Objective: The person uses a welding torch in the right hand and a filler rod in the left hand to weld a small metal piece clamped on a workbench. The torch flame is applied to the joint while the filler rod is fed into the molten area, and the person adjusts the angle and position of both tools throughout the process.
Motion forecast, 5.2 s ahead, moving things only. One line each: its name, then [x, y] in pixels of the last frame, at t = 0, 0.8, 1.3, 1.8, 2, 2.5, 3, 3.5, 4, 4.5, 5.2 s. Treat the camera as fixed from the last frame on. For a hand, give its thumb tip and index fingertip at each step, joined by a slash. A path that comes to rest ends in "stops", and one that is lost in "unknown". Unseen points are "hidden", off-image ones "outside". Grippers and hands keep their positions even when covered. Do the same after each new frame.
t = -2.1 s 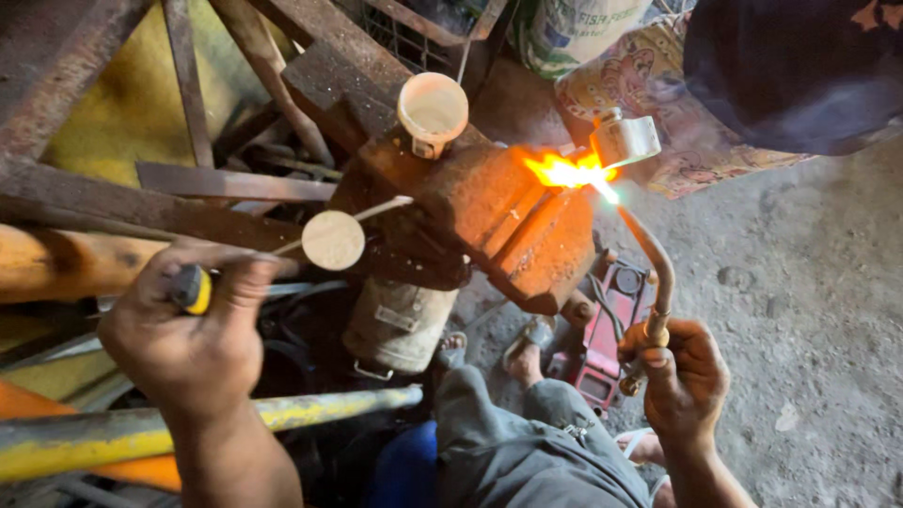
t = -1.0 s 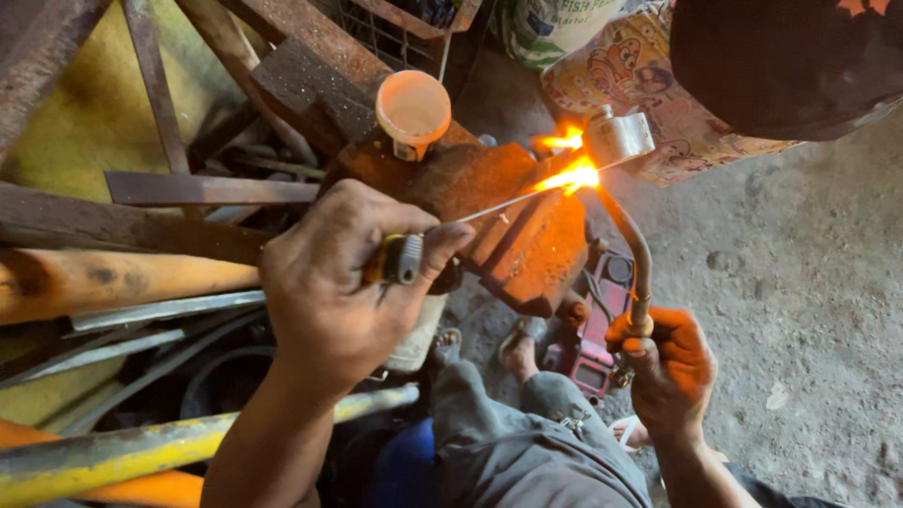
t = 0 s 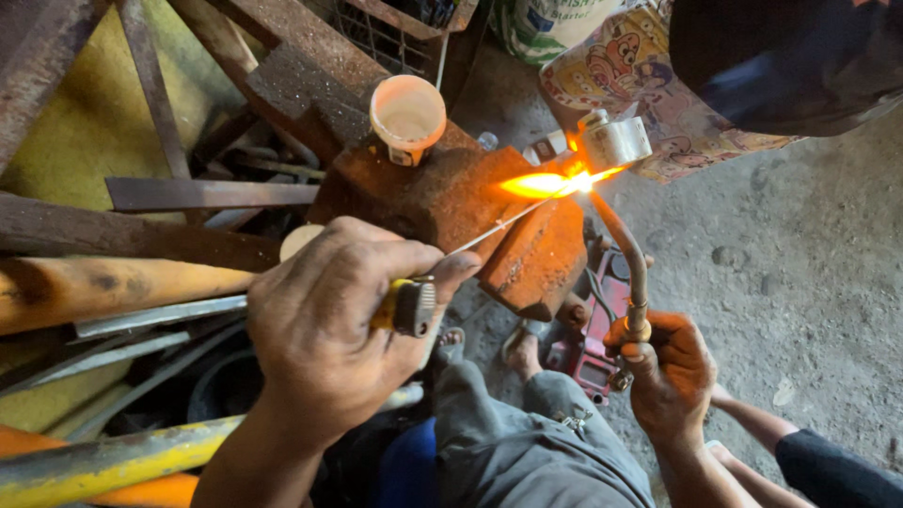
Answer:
gas welding torch: [638, 296] [637, 296] [635, 297] [635, 296] [634, 296] [594, 311] [592, 319] [647, 303] [635, 301] stops
thin filler rod: [501, 226] [521, 230] [514, 238] [523, 231] [521, 228] [259, 277] [290, 276] [475, 263] [533, 215] [524, 223] [503, 233]
yellow lighter: [406, 306] [457, 336] [449, 351] [474, 335] [466, 338] [157, 360] [200, 316] [367, 369] [465, 309] [470, 318] [437, 331]
left hand: [474, 268]/[422, 269] [499, 285]/[461, 273] [498, 293]/[455, 283] [469, 299]/[466, 268] [481, 295]/[466, 267] [222, 309]/[197, 314] [248, 297]/[219, 292] [426, 309]/[381, 304] [508, 261]/[475, 253] [504, 268]/[473, 258] [479, 279]/[440, 270]
right hand: [631, 342]/[636, 324] [634, 342]/[634, 322] [632, 344]/[633, 323] [631, 344]/[633, 322] [632, 345]/[634, 322] [611, 355]/[617, 332] [610, 370]/[610, 341] [648, 351]/[643, 326] [636, 352]/[635, 329] stops

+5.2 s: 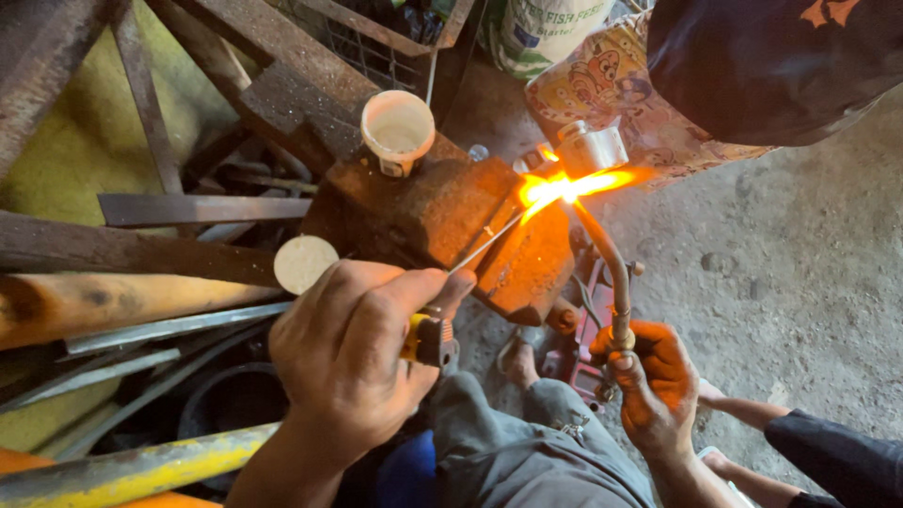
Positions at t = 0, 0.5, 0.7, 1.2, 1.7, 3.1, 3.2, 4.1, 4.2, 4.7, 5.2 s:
gas welding torch: [621, 306] [584, 319] [604, 326] [612, 322] [617, 322] [659, 322] [655, 322] [630, 321] [628, 322] [619, 323] [621, 323]
thin filler rod: [490, 243] [454, 229] [461, 211] [481, 191] [477, 195] [271, 294] [268, 295] [505, 198] [492, 197] [471, 206] [487, 209]
yellow lighter: [427, 339] [350, 304] [347, 256] [408, 218] [410, 227] [207, 318] [202, 320] [424, 219] [400, 219] [390, 239] [419, 239]
left hand: [467, 288]/[429, 279] [421, 261]/[372, 251] [426, 228]/[384, 212] [435, 203]/[420, 182] [442, 204]/[423, 186] [245, 304]/[226, 298] [245, 302]/[229, 295] [445, 208]/[425, 191] [447, 203]/[417, 199] [438, 224]/[406, 213] [449, 227]/[423, 213]
right hand: [621, 354]/[620, 332] [591, 368]/[603, 346] [600, 378]/[614, 366] [604, 375]/[616, 363] [608, 376]/[620, 361] [640, 372]/[654, 366] [637, 373]/[651, 364] [619, 376]/[628, 361] [617, 377]/[627, 361] stops

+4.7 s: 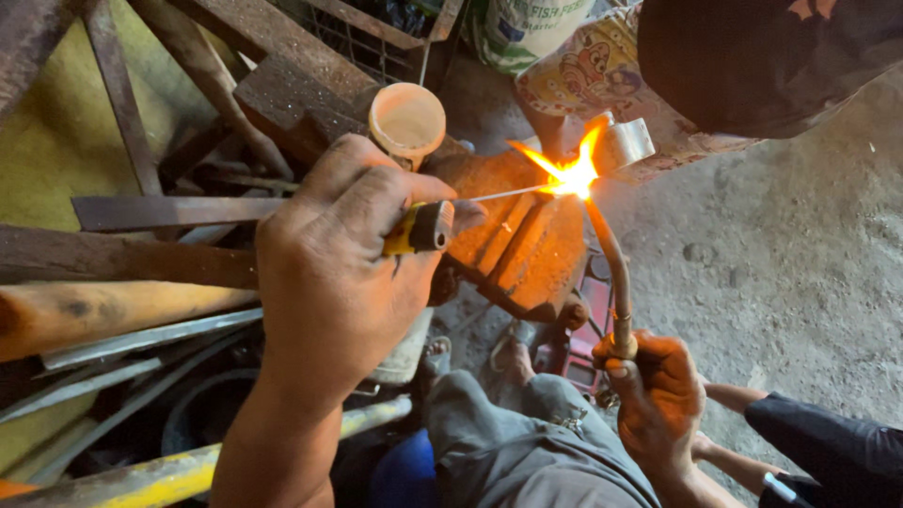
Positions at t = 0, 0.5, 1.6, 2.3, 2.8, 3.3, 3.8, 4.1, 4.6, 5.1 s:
gas welding torch: [622, 310] [624, 310] [622, 306] [629, 308] [564, 332] [578, 331] [642, 310] [635, 310] [618, 307] [619, 306]
thin filler rod: [501, 195] [516, 197] [504, 203] [419, 253] [260, 288] [329, 271] [546, 244] [575, 219] [551, 240] [570, 240]
yellow lighter: [419, 230] [448, 230] [419, 255] [306, 334] [203, 335] [262, 318] [459, 350] [513, 304] [494, 351] [543, 331]
left hand: [465, 214]/[438, 203] [475, 217]/[453, 203] [449, 220]/[431, 209] [397, 278]/[335, 271] [235, 305]/[220, 307] [272, 324]/[258, 303] [508, 289]/[488, 276] [540, 273]/[528, 256] [527, 283]/[502, 285] [532, 298]/[546, 269]
right hand: [618, 362]/[630, 346] [616, 360]/[627, 346] [617, 360]/[630, 343] [618, 362]/[628, 346] [578, 382]/[593, 360] [593, 381]/[601, 358] [643, 358]/[628, 340] [637, 351]/[625, 340] [631, 353]/[614, 338] [628, 347]/[615, 333]

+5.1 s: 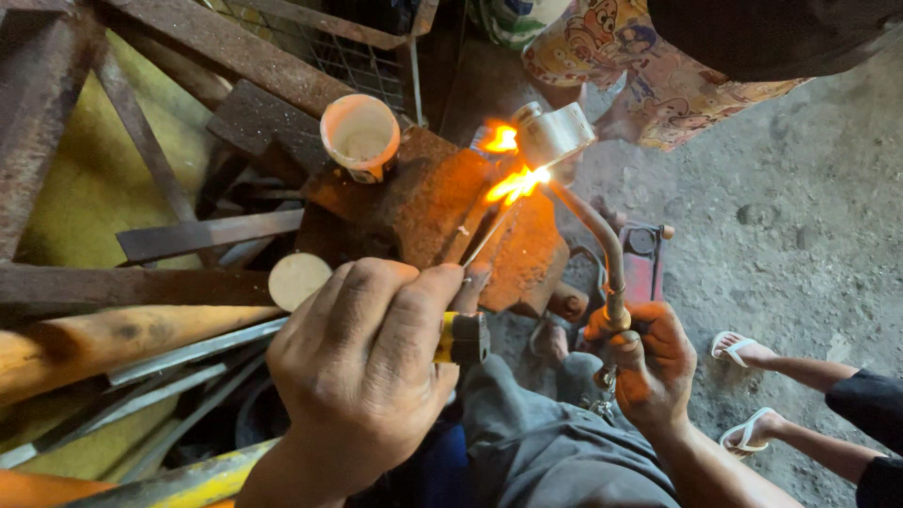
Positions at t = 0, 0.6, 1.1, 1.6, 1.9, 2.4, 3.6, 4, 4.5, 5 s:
gas welding torch: [615, 289] [611, 288] [613, 289] [638, 241] [623, 197] [602, 175] [578, 197] [579, 203] [589, 239] [644, 232]
thin filler rod: [484, 238] [467, 240] [424, 261] [517, 273] [539, 257] [575, 216] [572, 219] [553, 237] [338, 312] [306, 321]
yellow lighter: [460, 337] [431, 368] [381, 404] [505, 420] [566, 401] [628, 340] [629, 320] [617, 358] [332, 397] [288, 382]
left hand: [457, 301]/[450, 274] [454, 291]/[418, 292] [418, 318]/[374, 328] [514, 332]/[489, 348] [545, 314]/[538, 332] [593, 273]/[590, 287] [588, 252]/[587, 273] [572, 286]/[574, 308] [340, 356]/[324, 378] [304, 353]/[283, 359]
right hand: [625, 333]/[616, 318] [620, 330]/[615, 313] [619, 335]/[612, 320] [663, 276]/[638, 269] [655, 228]/[625, 224] [642, 199]/[614, 197] [627, 215]/[601, 209] [627, 223]/[602, 217] [631, 251]/[613, 245] [670, 275]/[648, 270]

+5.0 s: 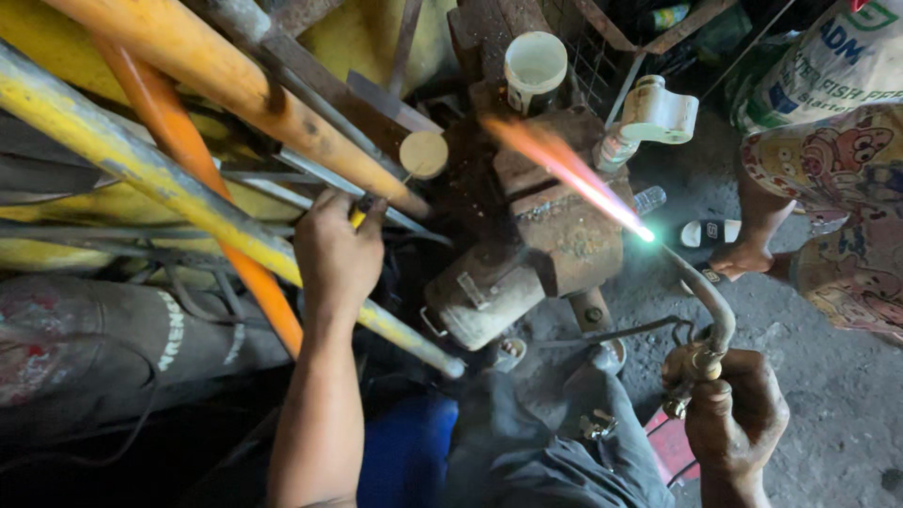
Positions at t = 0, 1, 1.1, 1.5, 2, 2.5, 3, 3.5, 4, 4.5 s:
gas welding torch: [721, 332] [721, 262] [681, 265] [680, 234] [674, 221] [663, 222] stops
thin filler rod: [401, 183] [443, 217] [501, 255] [617, 213] [634, 184] [630, 195] [625, 208] [638, 204] [639, 190] [606, 210]
yellow lighter: [360, 212] [396, 331] [453, 370] [594, 334] [624, 272] [625, 284] [629, 317] [643, 311] [640, 280] [610, 316]
left hand: [383, 202]/[369, 197] [424, 280]/[411, 287] [476, 305]/[463, 297] [601, 277]/[590, 278] [631, 233]/[615, 242] [629, 243]/[614, 252] [624, 267]/[614, 271] [639, 261]/[627, 266] [642, 235]/[622, 248] [607, 260]/[599, 272]
right hand: [714, 383]/[698, 373] [741, 301]/[718, 287] [726, 303]/[703, 287] [722, 264]/[701, 254] [711, 248]/[695, 237] [703, 250]/[689, 238] [707, 250]/[691, 239] [705, 252]/[689, 241] [705, 248]/[689, 237] [706, 256]/[689, 244]

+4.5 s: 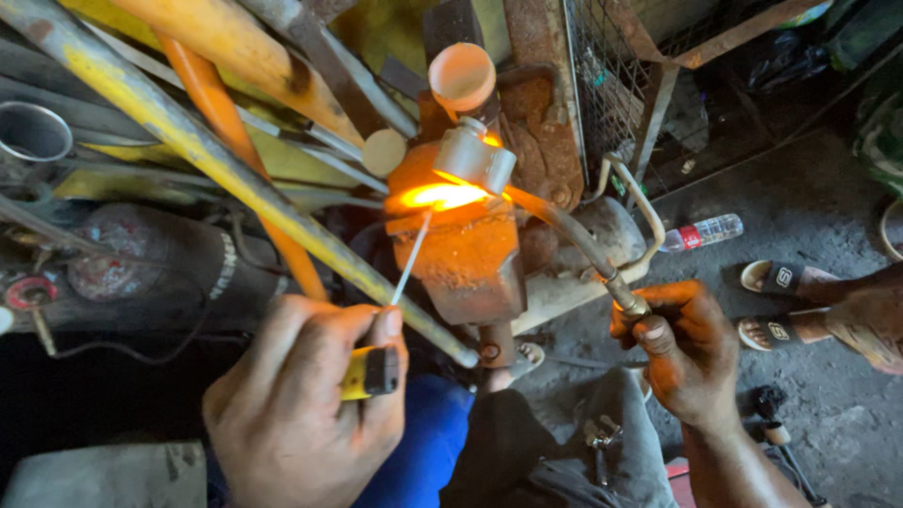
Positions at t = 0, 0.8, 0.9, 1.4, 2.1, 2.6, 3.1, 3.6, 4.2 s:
gas welding torch: [610, 278] [566, 356] [598, 361] [597, 363] [578, 354] [571, 344] [560, 376] [551, 390] [593, 455]
thin filler rod: [412, 258] [355, 236] [361, 232] [396, 212] [393, 214] [299, 197] [341, 273] [354, 247] [317, 188]
yellow lighter: [370, 373] [275, 324] [280, 305] [344, 269] [342, 276] [241, 233] [313, 273] [327, 249] [269, 191]
left hand: [398, 313]/[376, 323] [312, 286]/[292, 278] [301, 277]/[290, 254] [339, 255]/[328, 230] [358, 257]/[332, 237] [262, 225]/[248, 225] [320, 274]/[312, 270] [335, 248]/[327, 248] [281, 191]/[262, 142]
right hand: [643, 323]/[642, 304] [574, 411]/[595, 390] [578, 416]/[596, 399] [566, 416]/[592, 400] [561, 408]/[584, 395] [558, 395]/[576, 387] [539, 425]/[564, 420] [516, 431]/[544, 433] [534, 480]/[561, 499]

